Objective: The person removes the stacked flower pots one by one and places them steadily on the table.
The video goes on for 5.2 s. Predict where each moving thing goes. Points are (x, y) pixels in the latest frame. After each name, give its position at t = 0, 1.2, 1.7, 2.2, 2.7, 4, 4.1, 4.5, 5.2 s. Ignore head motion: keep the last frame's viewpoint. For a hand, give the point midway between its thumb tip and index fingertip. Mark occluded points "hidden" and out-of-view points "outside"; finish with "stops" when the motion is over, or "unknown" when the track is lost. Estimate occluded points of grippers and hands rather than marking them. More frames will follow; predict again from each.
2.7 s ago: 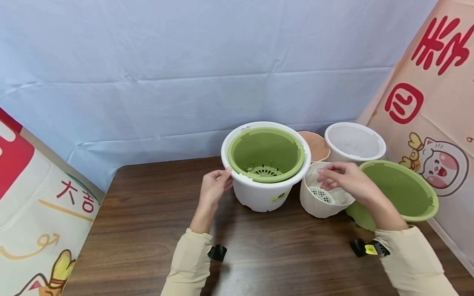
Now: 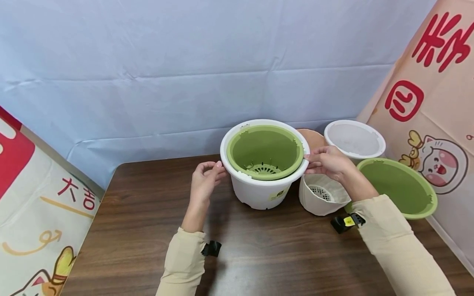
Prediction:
left hand: (224, 163) (230, 153) (234, 153) stops

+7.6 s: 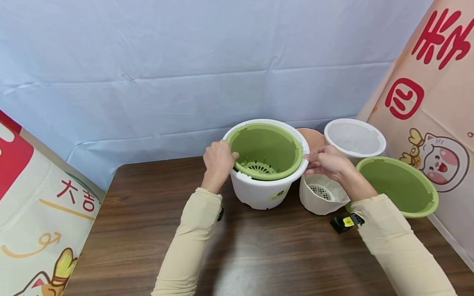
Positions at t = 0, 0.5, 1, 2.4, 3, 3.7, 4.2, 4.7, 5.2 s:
green plastic flower pot: (264, 154) (264, 154) (264, 154) (265, 151) (263, 150) (262, 148) (263, 147) (263, 148) (262, 143)
left hand: (237, 154) (237, 154) (236, 154) (233, 149) (230, 149) (229, 149) (232, 148) (234, 147) (232, 141)

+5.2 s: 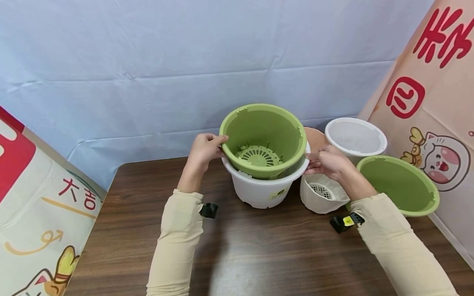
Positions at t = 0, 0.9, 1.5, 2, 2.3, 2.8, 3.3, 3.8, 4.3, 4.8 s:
green plastic flower pot: (262, 142) (255, 132) (250, 124) (244, 116) (238, 113) (224, 110) (207, 114) (187, 118) (174, 121) (172, 128)
left hand: (233, 141) (221, 133) (213, 128) (204, 124) (198, 122) (184, 121) (168, 124) (152, 129) (140, 133) (141, 140)

